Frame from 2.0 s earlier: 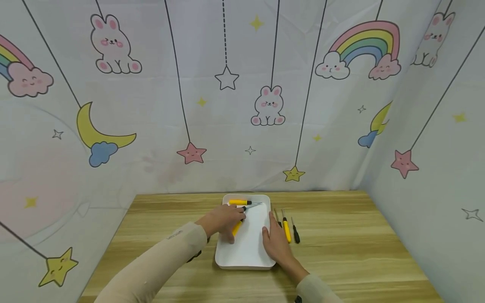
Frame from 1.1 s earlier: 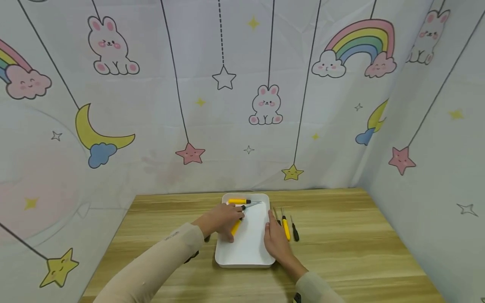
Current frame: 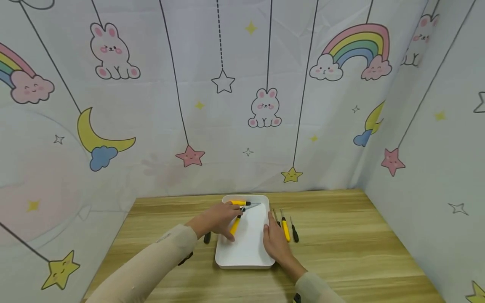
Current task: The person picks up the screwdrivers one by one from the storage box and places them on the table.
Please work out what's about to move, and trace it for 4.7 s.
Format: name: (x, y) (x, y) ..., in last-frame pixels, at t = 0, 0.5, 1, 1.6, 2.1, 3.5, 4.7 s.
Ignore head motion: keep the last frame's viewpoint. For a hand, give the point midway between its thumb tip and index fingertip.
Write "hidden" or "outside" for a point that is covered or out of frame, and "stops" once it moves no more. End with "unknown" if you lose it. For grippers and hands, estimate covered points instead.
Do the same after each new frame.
yellow-handled screwdriver: (236, 224) (236, 223) (235, 220) (229, 216) (224, 214) (207, 214) (201, 224)
left hand: (235, 226) (235, 226) (234, 222) (228, 218) (223, 216) (207, 217) (200, 227)

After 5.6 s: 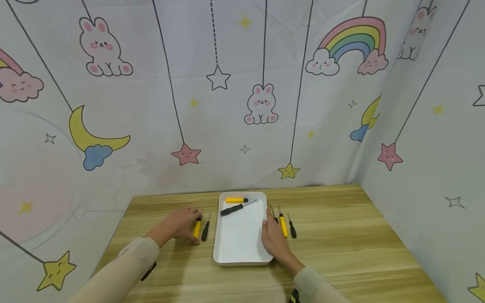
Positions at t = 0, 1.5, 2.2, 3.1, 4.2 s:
left hand: (198, 229) (199, 225) (200, 216) (209, 204) (220, 199)

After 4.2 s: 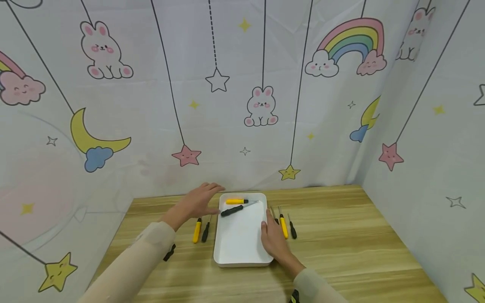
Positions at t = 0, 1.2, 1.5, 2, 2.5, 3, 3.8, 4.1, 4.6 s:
left hand: (220, 200) (229, 210) (230, 211) (232, 209) (232, 211) (233, 216) stops

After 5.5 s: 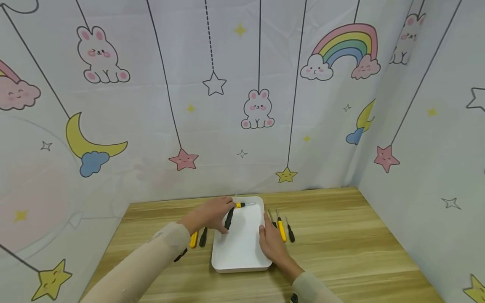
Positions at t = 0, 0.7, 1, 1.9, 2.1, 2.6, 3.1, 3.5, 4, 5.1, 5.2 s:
black-handled screwdriver: (230, 216) (222, 212) (217, 211) (206, 213) (203, 213) (194, 216) (187, 220) (187, 224) (186, 229) stops
left hand: (229, 218) (221, 215) (217, 214) (207, 215) (204, 215) (194, 219) (188, 223) (186, 228) (186, 234) stops

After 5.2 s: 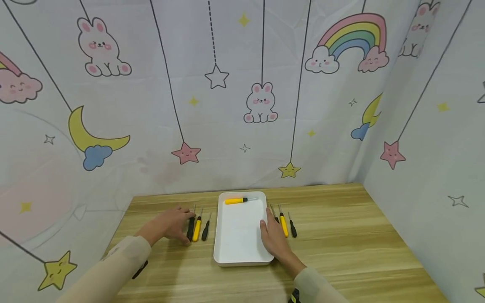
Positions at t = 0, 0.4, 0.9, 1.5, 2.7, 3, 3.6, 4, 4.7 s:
left hand: (190, 229) (191, 217) (198, 201) (213, 193) (229, 202) (231, 201) (235, 201) (236, 201) (234, 207)

